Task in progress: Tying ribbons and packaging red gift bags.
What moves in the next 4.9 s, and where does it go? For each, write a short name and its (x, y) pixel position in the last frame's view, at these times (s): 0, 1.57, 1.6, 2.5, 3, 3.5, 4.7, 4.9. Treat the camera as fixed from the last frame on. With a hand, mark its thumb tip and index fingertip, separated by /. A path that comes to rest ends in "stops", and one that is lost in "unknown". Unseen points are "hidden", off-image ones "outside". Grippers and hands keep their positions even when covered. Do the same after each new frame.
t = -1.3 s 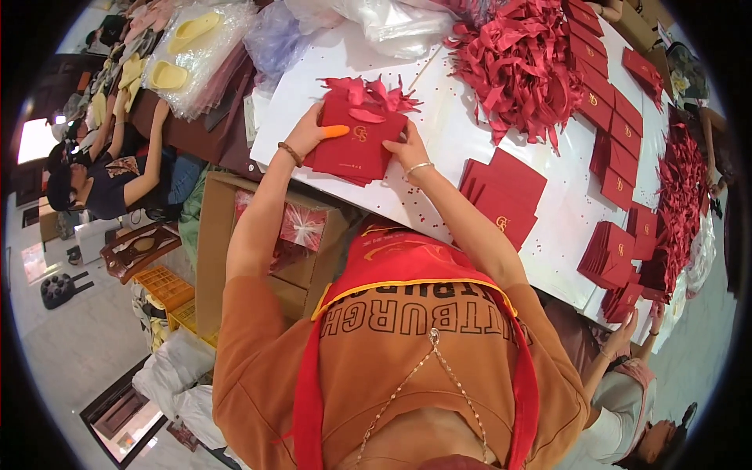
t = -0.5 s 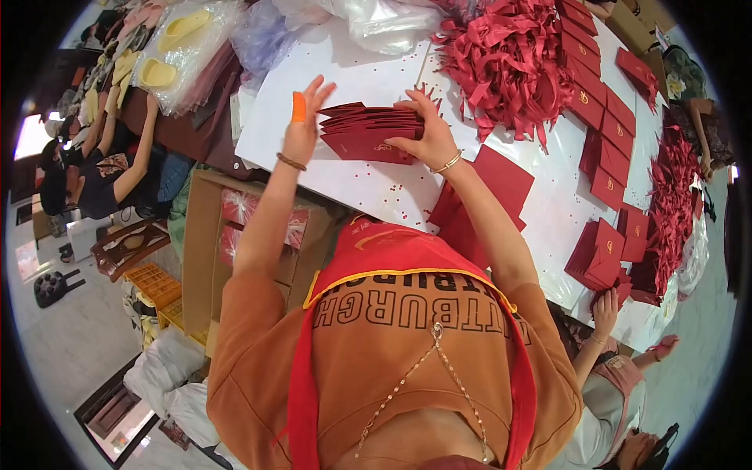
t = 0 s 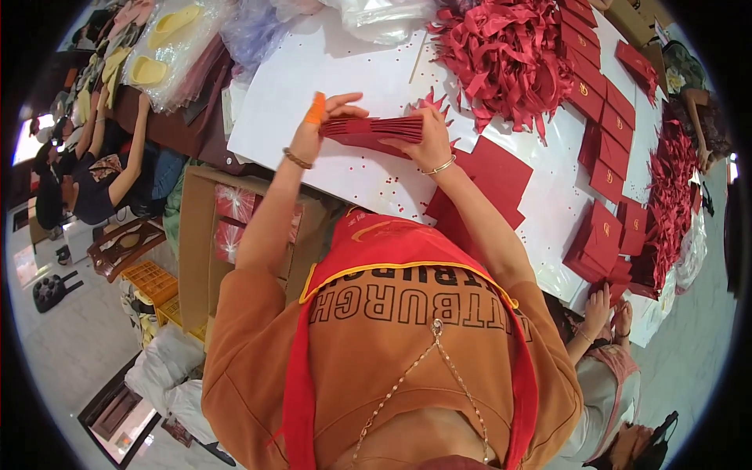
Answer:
stack of red gift bags with ribbon handles: (371, 132) (323, 122) (317, 119) (299, 96) (313, 98) stops
red gift bag with gold logo: (476, 220) (476, 220) (476, 220) (476, 220) (481, 214) (482, 205) (474, 207) (477, 212)
left hand: (310, 91)/(356, 88) (314, 109)/(315, 92) (308, 105)/(309, 92) (286, 78)/(277, 73) (443, 190)/(433, 148) (460, 114)/(471, 106) (437, 177)/(438, 171) (445, 181)/(447, 175)
right hand: (386, 143)/(408, 115) (369, 132)/(365, 105) (368, 120)/(364, 84) (523, 205)/(534, 198) (491, 222)/(499, 214) (493, 196)/(509, 191) (458, 187)/(471, 162) (466, 187)/(475, 165)

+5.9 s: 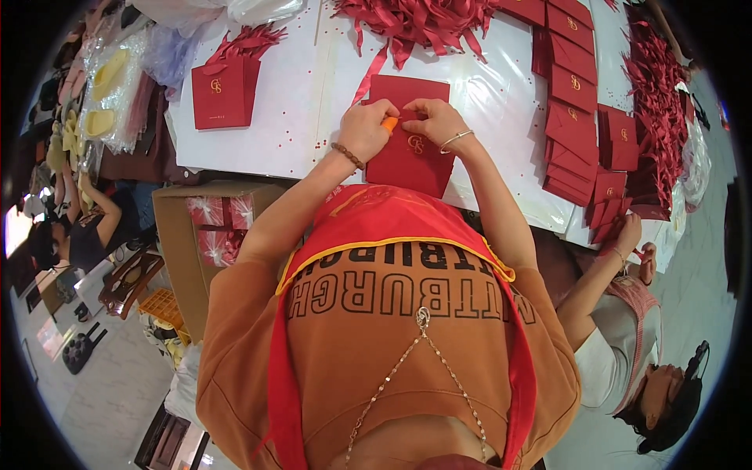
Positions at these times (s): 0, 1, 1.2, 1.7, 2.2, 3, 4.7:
red gift bag with gold logo: (410, 153) (402, 156) (395, 157) (391, 156) (390, 154) (400, 158) (411, 161)
red satin ribbon: (365, 86) (366, 80) (364, 74) (357, 153) (335, 126) (357, 148) (405, 121)
left hand: (390, 118)/(392, 115) (388, 123)/(380, 117) (385, 115)/(379, 113) (383, 129)/(374, 130) (370, 68)/(350, 72) (391, 115)/(380, 116) (414, 137)/(418, 125)
right hand: (404, 126)/(405, 111) (395, 139)/(396, 122) (395, 140)/(400, 127) (391, 144)/(396, 131) (390, 136)/(394, 124) (421, 143)/(423, 126) (430, 142)/(428, 130)

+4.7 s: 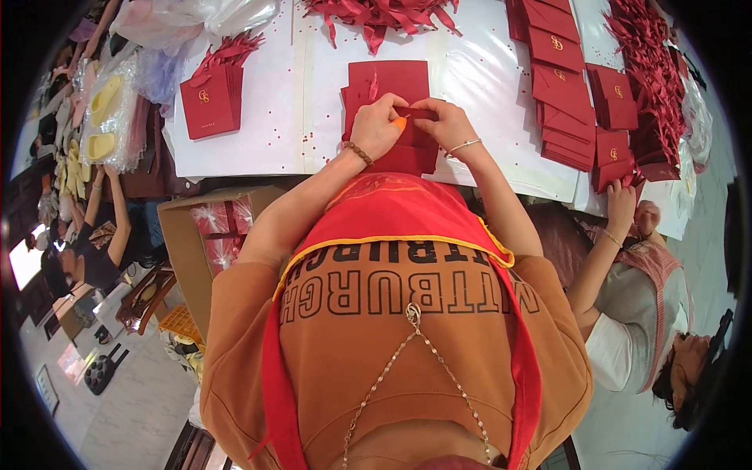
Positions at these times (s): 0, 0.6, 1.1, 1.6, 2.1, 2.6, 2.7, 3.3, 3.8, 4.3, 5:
red gift bag with gold logo: (397, 141) (396, 141) (378, 144) (376, 145) (368, 140) (400, 129) (397, 126) (394, 126) (395, 128) (392, 132) (391, 134)
red satin ribbon: (374, 94) (372, 95) (348, 143) (365, 132) (368, 116) (415, 77) stops
red satin ribbon: hidden hidden hidden hidden hidden hidden hidden (323, 27) (288, 74) (315, 75) (310, 92)
left hand: (398, 117)/(401, 106) (403, 118)/(405, 109) (388, 111)/(386, 116) (386, 73)/(384, 77) (357, 27)/(354, 33) (383, 89)/(389, 83) (370, 87)/(362, 79) (318, 67)/(320, 65) (256, 107)/(263, 81) (347, 106)/(350, 101) (360, 103)/(361, 94)
right hand: (414, 120)/(412, 110) (416, 126)/(417, 113) (405, 128)/(401, 117) (407, 130)/(409, 116) (402, 134)/(401, 115) (424, 96)/(424, 83) (440, 87)/(440, 73) (421, 106)/(432, 86) (421, 93)/(438, 72) (387, 97)/(382, 86) (382, 105)/(380, 90)

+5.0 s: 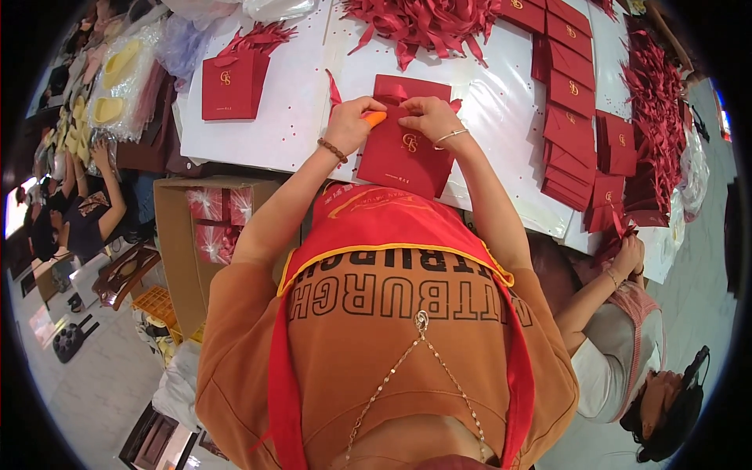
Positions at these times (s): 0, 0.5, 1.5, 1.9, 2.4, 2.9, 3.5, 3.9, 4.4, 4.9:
red satin ribbon: (335, 95) (339, 106) (354, 136) (352, 141) (348, 125) (356, 133) (356, 126) (357, 128) (360, 126) (385, 151)
left hand: (382, 116)/(384, 107) (386, 117)/(389, 110) (386, 109)/(377, 109) (391, 105)/(383, 107) (337, 78)/(324, 82) (393, 101)/(406, 99) (414, 126)/(416, 121) (414, 125)/(418, 116) (416, 125)/(421, 113) (409, 127)/(416, 121)
right hand: (401, 121)/(401, 106) (399, 122)/(400, 106) (393, 132)/(397, 119) (388, 134)/(391, 125) (394, 124)/(399, 112) (412, 128)/(415, 113) (425, 134)/(430, 121) (426, 134)/(429, 123) (426, 135)/(429, 125) (424, 132)/(422, 122)

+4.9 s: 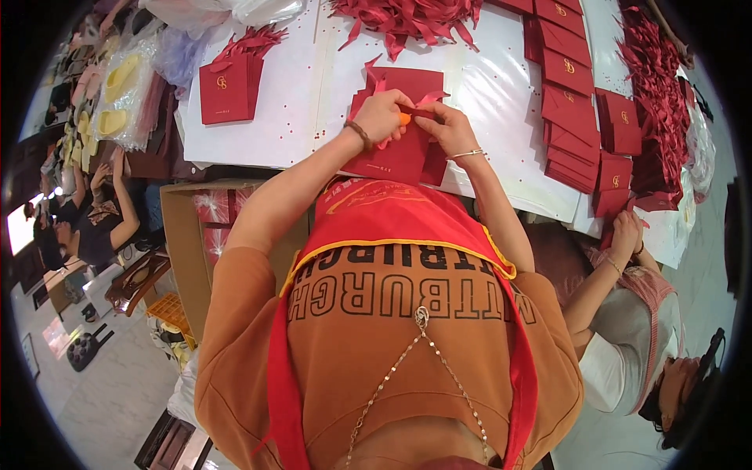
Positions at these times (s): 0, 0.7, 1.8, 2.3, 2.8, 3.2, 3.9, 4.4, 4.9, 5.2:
red gift bag with gold logo: (388, 141) (388, 143) (381, 139) (370, 136) (366, 110) (253, 85) (220, 87) stops
red satin ribbon: (431, 98) (431, 98) (431, 98) (418, 83) (405, 69) (262, 28) hidden hidden hidden hidden
red satin ribbon: (381, 141) (375, 92) (359, 135) (384, 91) (384, 79) (241, 54) (212, 61) stops
red satin ribbon: hidden hidden hidden hidden hidden hidden hidden (351, 33) (295, 93) (293, 95)
left hand: (403, 116)/(410, 109) (409, 123)/(412, 106) (391, 79)/(388, 80) (370, 45)/(368, 52) (346, 91)/(348, 79) (233, 82)/(218, 68) (287, 20)/(285, 11) (333, 41)/(331, 37) (308, 137)/(326, 119) (329, 141)/(329, 138)
right hand: (418, 120)/(416, 110) (415, 127)/(415, 117) (410, 125)/(412, 119) (409, 131)/(406, 103) (407, 98)/(417, 83) (397, 92)/(401, 77) (410, 107)/(410, 101) (413, 115)/(411, 109) (415, 110)/(415, 104) (409, 109)/(409, 98)

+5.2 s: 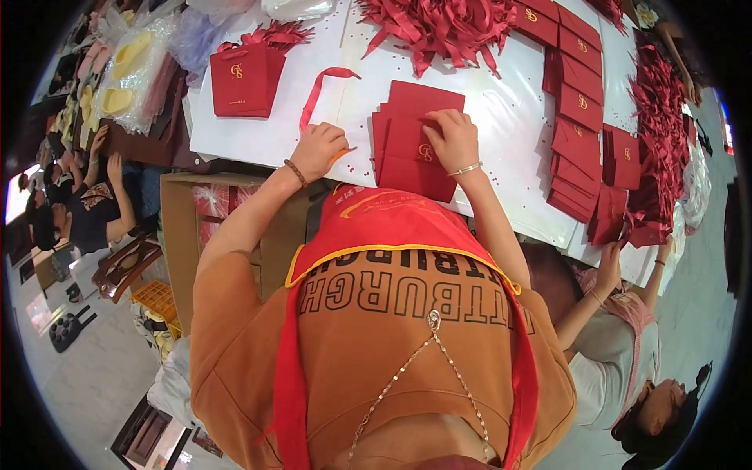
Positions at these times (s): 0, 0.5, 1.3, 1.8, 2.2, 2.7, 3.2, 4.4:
red satin ribbon: (313, 99) (337, 108) (341, 112) (339, 114) (344, 111) (355, 136) (354, 145) (384, 149)
left hand: (344, 149)/(345, 147) (393, 140)/(400, 135) (401, 130)/(403, 129) (402, 137)/(401, 134) (407, 134)/(408, 127) (401, 131)/(400, 129) (403, 134)/(396, 132) (416, 120)/(416, 118)
right hand: (429, 128)/(430, 117) (419, 143)/(421, 128) (417, 134)/(414, 121) (408, 140)/(408, 129) (411, 139)/(412, 129) (412, 150)/(417, 140) (410, 146)/(415, 138) (436, 146)/(438, 135)

